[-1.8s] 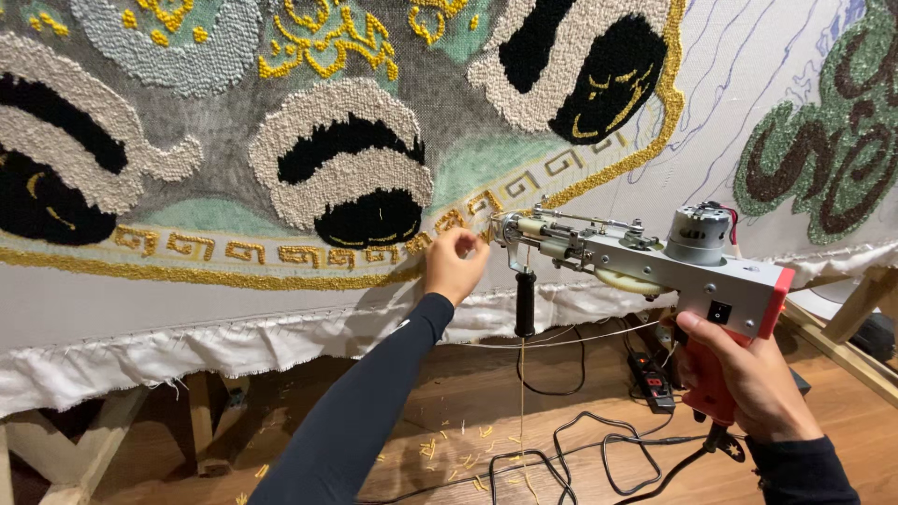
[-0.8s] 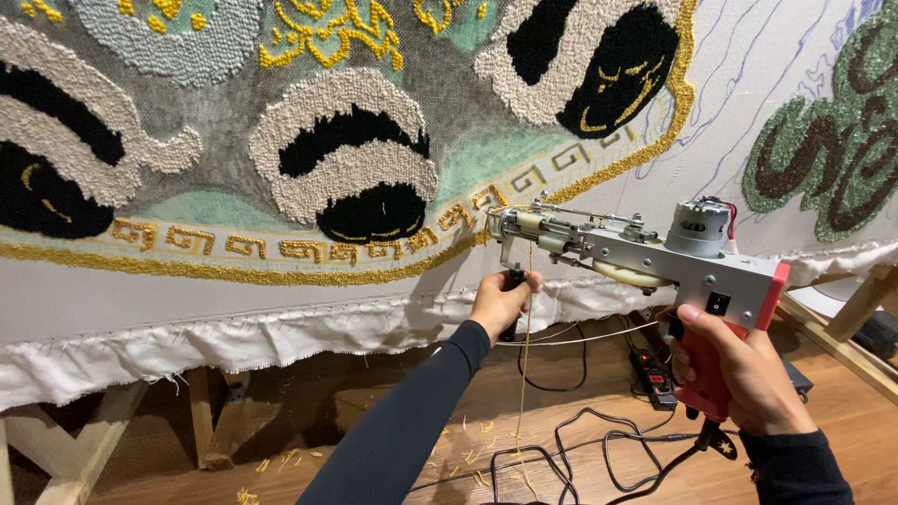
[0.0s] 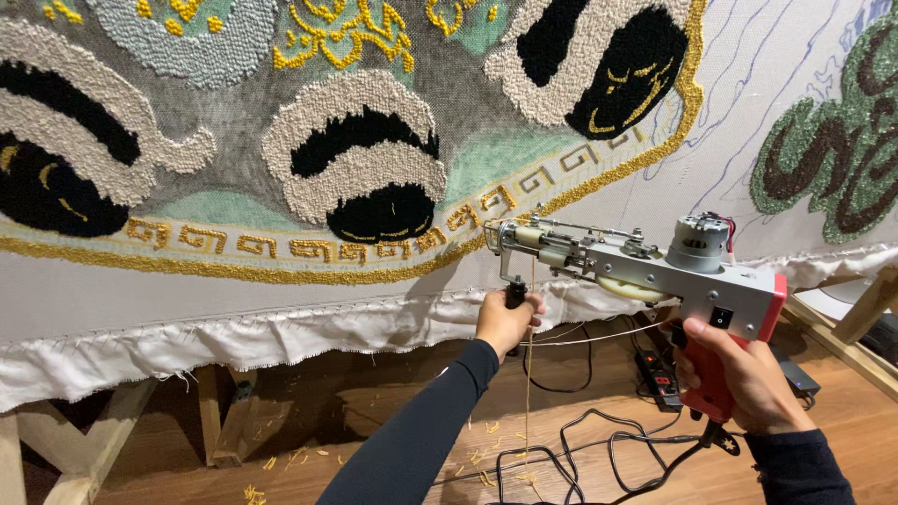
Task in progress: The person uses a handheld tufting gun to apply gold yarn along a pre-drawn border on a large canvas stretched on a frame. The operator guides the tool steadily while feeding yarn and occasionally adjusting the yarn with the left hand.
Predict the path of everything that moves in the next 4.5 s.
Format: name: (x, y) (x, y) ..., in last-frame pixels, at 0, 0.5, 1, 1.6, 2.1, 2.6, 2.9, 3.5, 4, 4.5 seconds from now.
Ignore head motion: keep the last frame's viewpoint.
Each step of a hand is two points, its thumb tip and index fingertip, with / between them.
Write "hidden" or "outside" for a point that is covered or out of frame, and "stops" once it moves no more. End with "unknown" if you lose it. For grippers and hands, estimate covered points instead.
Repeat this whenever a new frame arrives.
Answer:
grey and red tufting gun: (659, 278) (663, 311) (628, 325) (638, 314) (643, 300) (655, 296) (661, 289) (669, 264) (663, 260) (635, 256)
gold yarn strand: (529, 372) (465, 353) (517, 386) (517, 386) (498, 408) (503, 411) (505, 402) (521, 341) stops
left hand: (534, 300)/(539, 304) (466, 254)/(468, 254) (542, 250)/(577, 216) (492, 332)/(504, 320) (505, 314)/(512, 321) (511, 322)/(518, 320) (508, 305)/(525, 315) (524, 278)/(522, 293) (520, 270)/(519, 290) (503, 268)/(503, 283)
right hand: (693, 326)/(690, 345) (712, 351)/(677, 360) (682, 357)/(662, 364) (691, 352)/(666, 357) (690, 341)/(654, 345) (698, 336)/(664, 341) (705, 329)/(694, 336) (699, 310)/(695, 329) (692, 304)/(689, 322) (655, 301)/(660, 316)

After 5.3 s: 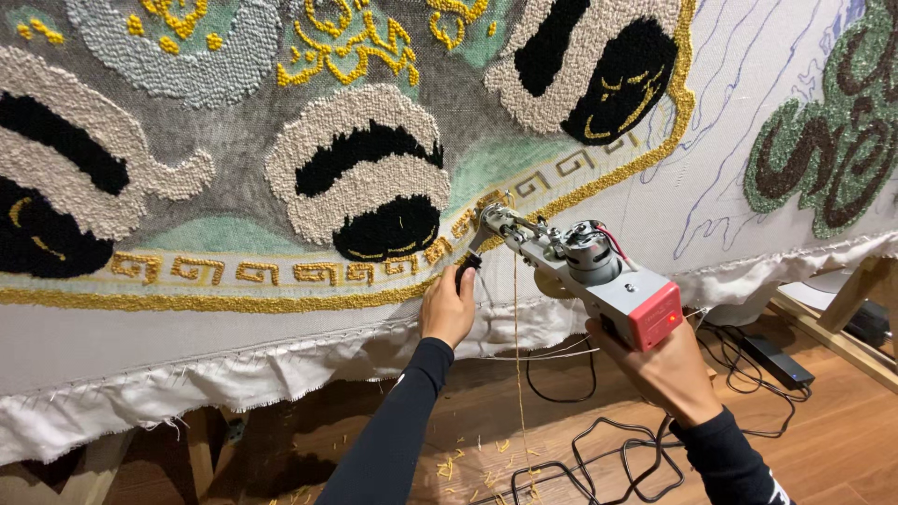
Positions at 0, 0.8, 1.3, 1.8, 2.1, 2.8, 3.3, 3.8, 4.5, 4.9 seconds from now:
grey and red tufting gun: (578, 276) (566, 277) (566, 280) (569, 277) (603, 268) (694, 270) (673, 271) (661, 264) (636, 260) (619, 262)
gold yarn strand: (518, 365) (518, 365) (518, 365) (518, 365) (518, 365) (581, 379) (573, 387) (551, 385) (543, 374) (501, 349)
left hand: (469, 270)/(460, 274) (461, 266)/(450, 266) (461, 267)/(451, 269) (463, 267)/(450, 266) (500, 278)/(469, 268) (563, 288)/(565, 294) (542, 294)/(551, 295) (537, 302)/(536, 306) (523, 287)/(515, 298) (507, 290)/(505, 299)
right hand: (594, 332)/(602, 303) (581, 331)/(587, 304) (581, 334)/(589, 303) (586, 335)/(592, 303) (626, 333)/(636, 297) (738, 324)/(721, 333) (710, 317)/(701, 337) (696, 309)/(671, 326) (661, 301)/(633, 323) (631, 304)/(598, 327)

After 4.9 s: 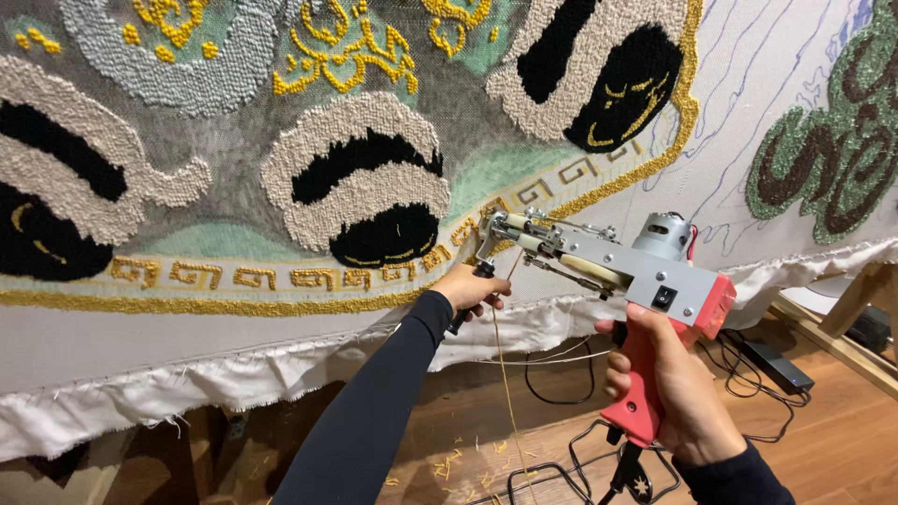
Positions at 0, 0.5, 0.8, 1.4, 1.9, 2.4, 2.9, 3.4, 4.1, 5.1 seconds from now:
grey and red tufting gun: (623, 264) (617, 281) (620, 282) (626, 279) (632, 278) (624, 285) (589, 282) (588, 285) (612, 293) (681, 262)
gold yarn strand: (502, 368) (508, 339) (508, 339) (508, 339) (508, 339) (508, 339) (508, 339) (508, 339) (508, 339) (574, 379)
left hand: (508, 287)/(505, 296) (493, 282)/(476, 297) (493, 281)/(476, 294) (498, 280)/(483, 291) (504, 278)/(486, 287) (512, 278)/(501, 296) (496, 264)/(474, 268) (497, 264)/(473, 271) (518, 274)/(494, 287) (554, 299)/(567, 299)
right hand: (635, 310)/(600, 331) (599, 334)/(584, 348) (600, 334)/(584, 345) (606, 331)/(590, 341) (615, 330)/(601, 340) (627, 352)/(620, 343) (617, 344)/(621, 309) (615, 347)/(618, 312) (648, 355)/(655, 316) (616, 401)/(589, 359)

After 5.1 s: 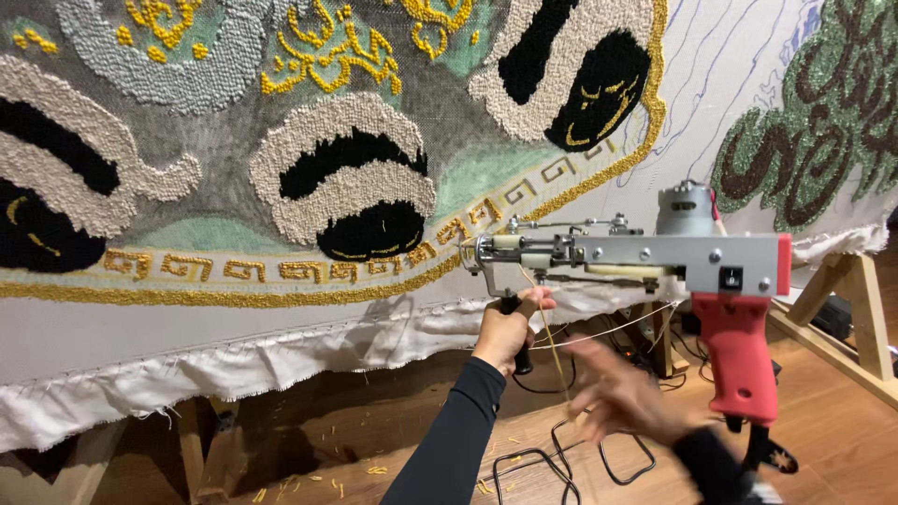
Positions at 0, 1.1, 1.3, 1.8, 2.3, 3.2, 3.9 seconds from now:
grey and red tufting gun: (652, 254) (541, 212) (556, 219) (600, 268) (641, 272) (649, 254) (632, 249)
gold yarn strand: (556, 358) (658, 294) (488, 356) stops
left hand: (538, 292)/(550, 293) (430, 261)/(443, 257) (439, 264)/(452, 266) (483, 289)/(488, 295) (524, 298)/(498, 313) (513, 276)/(503, 297) (500, 270)/(492, 284)
right hand: (597, 387)/(571, 350) (639, 201)/(634, 185) (644, 262)/(608, 239) (620, 299)/(612, 317) (662, 315)/(651, 329) (666, 299)/(643, 320) (645, 295)/(629, 313)

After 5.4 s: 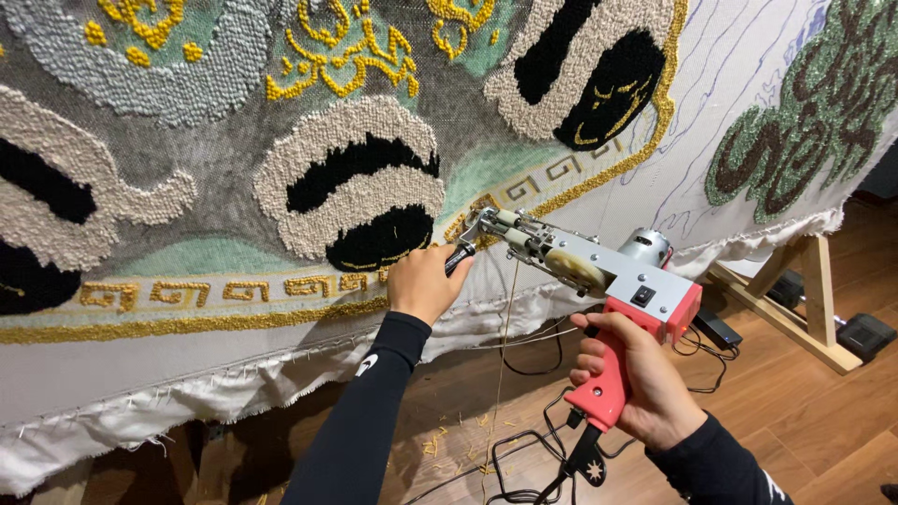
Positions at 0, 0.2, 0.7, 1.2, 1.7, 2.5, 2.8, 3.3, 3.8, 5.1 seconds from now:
grey and red tufting gun: (612, 265) (611, 260) (617, 256) (622, 255) (589, 261) (579, 259) (579, 262) (592, 268) (669, 260) (696, 254)
gold yarn strand: (501, 365) (501, 365) (501, 365) (501, 365) (501, 365) (501, 365) (501, 365) (501, 365) (537, 353) (559, 344)
left hand: (470, 259)/(454, 255) (470, 257)/(453, 257) (475, 253)/(458, 255) (477, 252)/(458, 253) (471, 253)/(453, 246) (466, 248)/(453, 246) (465, 251)/(453, 250) (472, 258)/(461, 254) (544, 264)/(551, 271) (451, 187)/(449, 183)
right hand: (595, 319)/(577, 321) (596, 317)/(581, 320) (600, 312)/(586, 315) (606, 314)/(589, 316) (607, 323)/(601, 311) (604, 316)/(608, 322) (604, 318)/(606, 317) (618, 327)/(630, 347) (706, 327)/(696, 321) (716, 323)/(709, 321)

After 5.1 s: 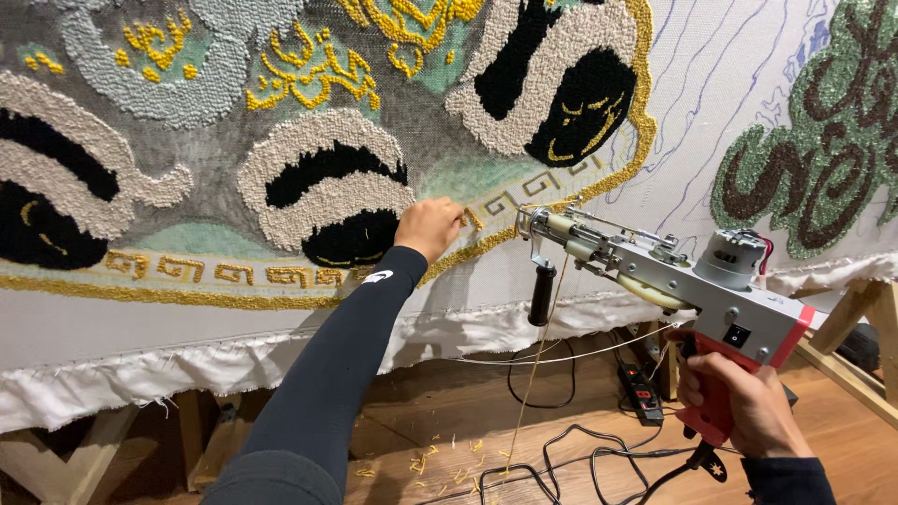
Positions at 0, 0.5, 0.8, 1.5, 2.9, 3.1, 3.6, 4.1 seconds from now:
grey and red tufting gun: (681, 288) (677, 285) (676, 286) (670, 283) (676, 283) (675, 283) (662, 283) (651, 284)
left hand: (457, 221)/(456, 217) (456, 220)/(452, 218) (453, 222)/(448, 212) (448, 207)/(444, 205) (453, 231)/(444, 235) (455, 233)/(445, 230) (464, 234)/(453, 224) (447, 241)/(448, 217)
right hand: (699, 359)/(696, 358) (693, 355)/(684, 350) (694, 357)/(683, 353) (689, 356)/(672, 347) (697, 354)/(693, 368) (693, 352)/(690, 366) (684, 354)/(670, 347) (676, 351)/(671, 349)

